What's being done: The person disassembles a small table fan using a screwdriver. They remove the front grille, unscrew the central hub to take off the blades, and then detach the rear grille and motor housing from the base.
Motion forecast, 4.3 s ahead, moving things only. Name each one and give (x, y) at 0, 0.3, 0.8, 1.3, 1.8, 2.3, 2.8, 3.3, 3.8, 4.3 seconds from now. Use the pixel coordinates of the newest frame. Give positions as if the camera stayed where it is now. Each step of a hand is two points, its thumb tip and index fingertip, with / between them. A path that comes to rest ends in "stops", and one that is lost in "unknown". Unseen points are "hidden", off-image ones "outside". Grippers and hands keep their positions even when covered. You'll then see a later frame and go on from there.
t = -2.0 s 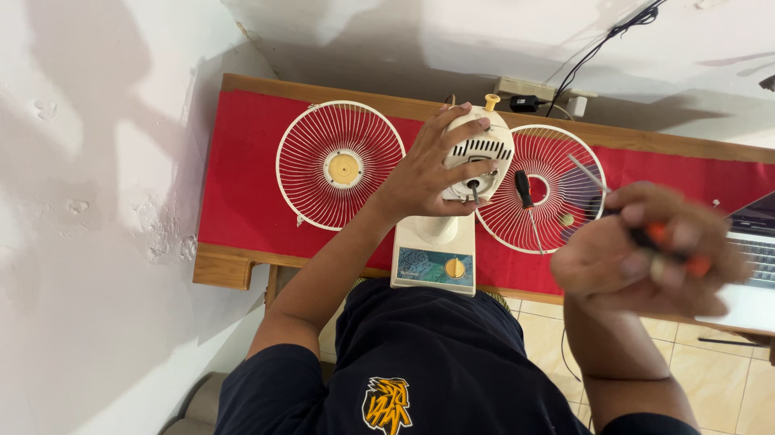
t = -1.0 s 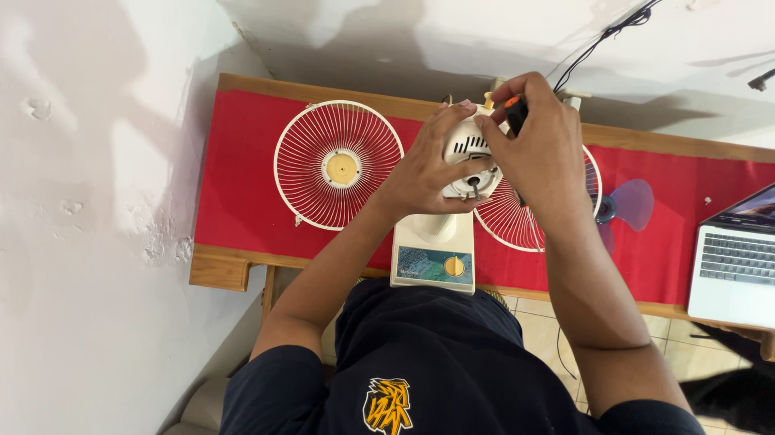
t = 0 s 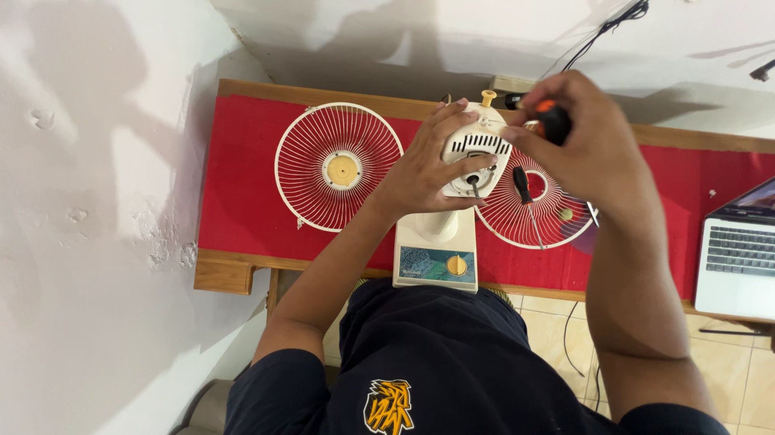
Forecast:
long black and orange screwdriver: (549, 121) (540, 218) (510, 263) (510, 271) (540, 162) (517, 154) (505, 178) (503, 175) (492, 178) (496, 182)
left hand: (485, 202)/(495, 160) (482, 202)/(490, 161) (483, 201)/(489, 160) (481, 201)/(487, 159) (478, 197)/(488, 157) (474, 204)/(439, 119) (477, 208)/(442, 121) (475, 209)/(439, 117) (435, 129)/(459, 104) (435, 112)/(460, 110)
right hand: (508, 131)/(532, 102) (514, 218)/(529, 212) (498, 257)/(504, 254) (489, 267)/(499, 257) (500, 161)/(531, 165) (472, 157)/(507, 157) (461, 208)/(501, 116) (462, 200)/(483, 123) (452, 202)/(486, 124) (452, 202)/(483, 133)

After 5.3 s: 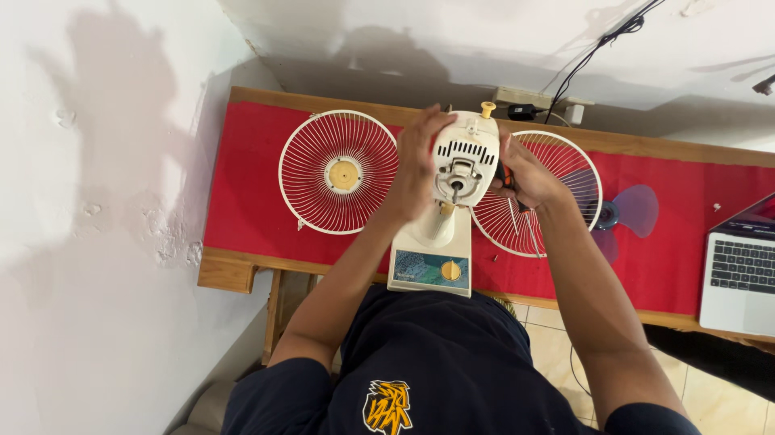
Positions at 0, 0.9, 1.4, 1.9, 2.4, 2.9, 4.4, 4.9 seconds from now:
long black and orange screwdriver: (507, 179) (506, 166) (520, 171) (523, 181) (537, 181) (503, 173) (483, 173) (486, 173)
left hand: (429, 161)/(448, 118) (494, 194)/(433, 126) (483, 217)/(432, 141) (459, 227)/(414, 140) (438, 191)/(414, 109) (445, 205)/(412, 117) (444, 212)/(432, 136) (442, 192)/(431, 126)
right hand: (509, 134)/(477, 133) (505, 160)/(481, 136) (503, 190)/(485, 142) (507, 209)/(487, 153) (515, 193)/(499, 127) (466, 192)/(478, 130) (460, 189)/(467, 126) (564, 194)/(604, 154)

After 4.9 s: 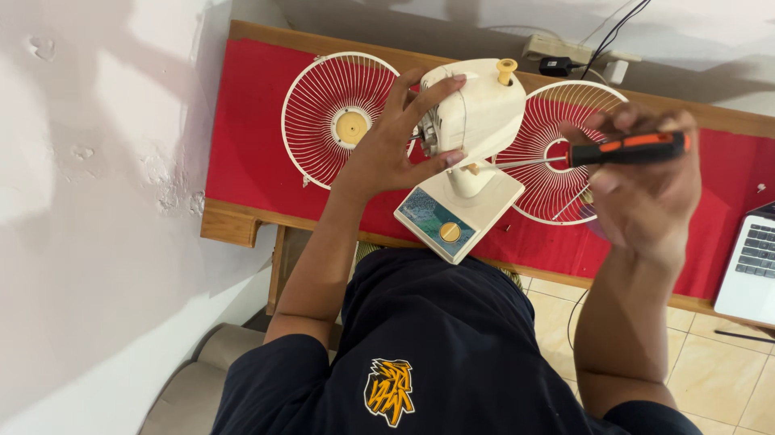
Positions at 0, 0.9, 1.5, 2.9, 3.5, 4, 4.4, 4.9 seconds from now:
cream table fan body with motor and base: (470, 155) (467, 155) (475, 148) (474, 150) (481, 143) (476, 143) (477, 147) (452, 160)
long black and orange screwdriver: hidden (591, 161) (670, 208) (608, 208) stops
short black and orange screwdriver: (609, 171) (609, 171) (609, 171) (616, 158) (539, 222) (523, 234) (551, 227) (488, 86)
small metal screw: (507, 227) (507, 227) (507, 227) (507, 227) (507, 227) (511, 227) (522, 209) hidden
left hand: (461, 164)/(457, 87) (455, 159)/(447, 84) (451, 159)/(442, 86) (457, 163)/(448, 87) (459, 157)/(454, 85) (463, 158)/(455, 90) (474, 163)/(471, 87) (435, 186)/(422, 120)
right hand: (601, 177)/(657, 134) (560, 170)/(607, 154) (653, 208)/(707, 192) (606, 161)/(643, 150) (511, 230)/(531, 223) (513, 230)/(522, 232) (537, 216)/(544, 225) (474, 91)/(490, 86)

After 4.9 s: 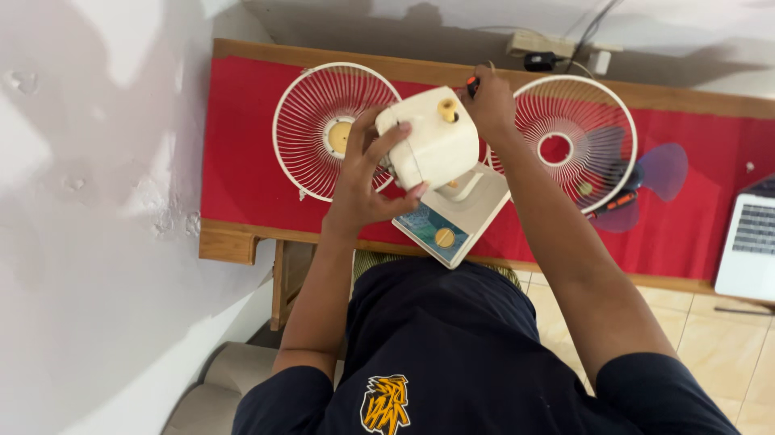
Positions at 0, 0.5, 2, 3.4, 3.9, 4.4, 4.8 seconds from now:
cream table fan body with motor and base: (438, 167) (432, 187) (479, 184) (490, 199) stops
white front grille with yellow hub: (340, 134) (340, 134) (340, 134) (350, 123) (380, 19) (472, 52) (515, 143)
short black and orange screwdriver: (472, 86) (496, 79) (623, 184) (625, 227) (623, 221) (632, 204) (690, 195)
left hand: (426, 190)/(407, 127) (475, 231)/(479, 180) (462, 209)/(460, 164) (297, 152)/(290, 147) (276, 81)/(260, 64) (340, 90)/(331, 69) (379, 152)/(373, 120)
right hand: (460, 89)/(476, 83) (463, 86)/(485, 85) (595, 163)/(601, 177) (615, 212)/(642, 219) (612, 216)/(645, 216) (604, 195)/(637, 202) (683, 191)/(678, 183)

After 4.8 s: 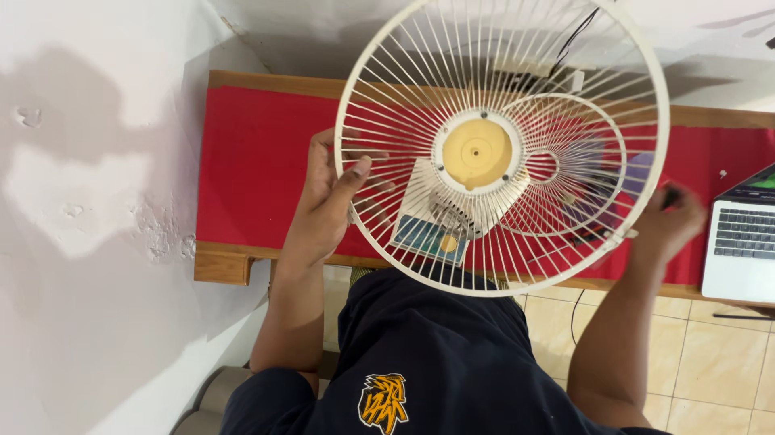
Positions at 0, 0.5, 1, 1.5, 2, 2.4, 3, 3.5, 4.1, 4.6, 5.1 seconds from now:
cream table fan body with motor and base: (454, 211) (454, 211) (454, 211) (452, 194) (401, 136) (373, 107) (379, 93) (372, 116) stops
white front grille with yellow hub: (484, 147) (480, 170) (420, 141) (386, 116) (288, 136) (309, 176) (368, 210) (415, 200) (431, 196) stops
white rear grille with open center: (549, 166) (549, 166) (549, 166) (549, 166) (549, 166) (549, 166) (549, 166) (549, 166) (542, 158) (534, 151) (534, 151)
short black and orange screwdriver: (668, 198) hidden hidden hidden hidden hidden (404, 117) (481, 105) (503, 179) (528, 172) (491, 175)
left hand: (362, 160)/(356, 132) (373, 196)/(363, 128) (304, 188)/(301, 162) (270, 193)/(276, 174) (216, 243)/(183, 193) (244, 265)/(238, 238) (310, 254)/(286, 213) (352, 224)/(343, 188) (385, 202)/(375, 180) (429, 228)/(418, 168) (426, 227)/(421, 168)
right hand: (661, 194)/(655, 187) (774, 127)/(761, 133) (548, 204)/(546, 171) (451, 215)/(452, 197) (443, 127)/(412, 123) (388, 106)/(378, 105) (368, 121)/(387, 95) (446, 116)/(469, 93) (489, 185)/(504, 174) (509, 175)/(526, 164) (482, 182)/(504, 162)

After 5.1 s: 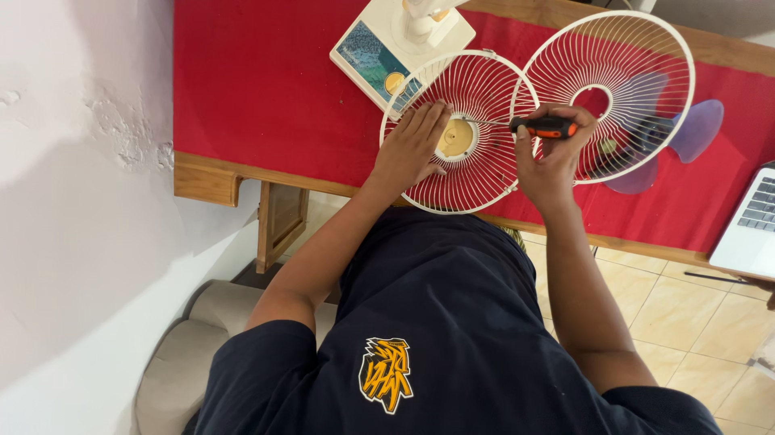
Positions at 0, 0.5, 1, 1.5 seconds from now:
right hand: (520, 132)/(556, 112) (515, 138)/(548, 124) stops

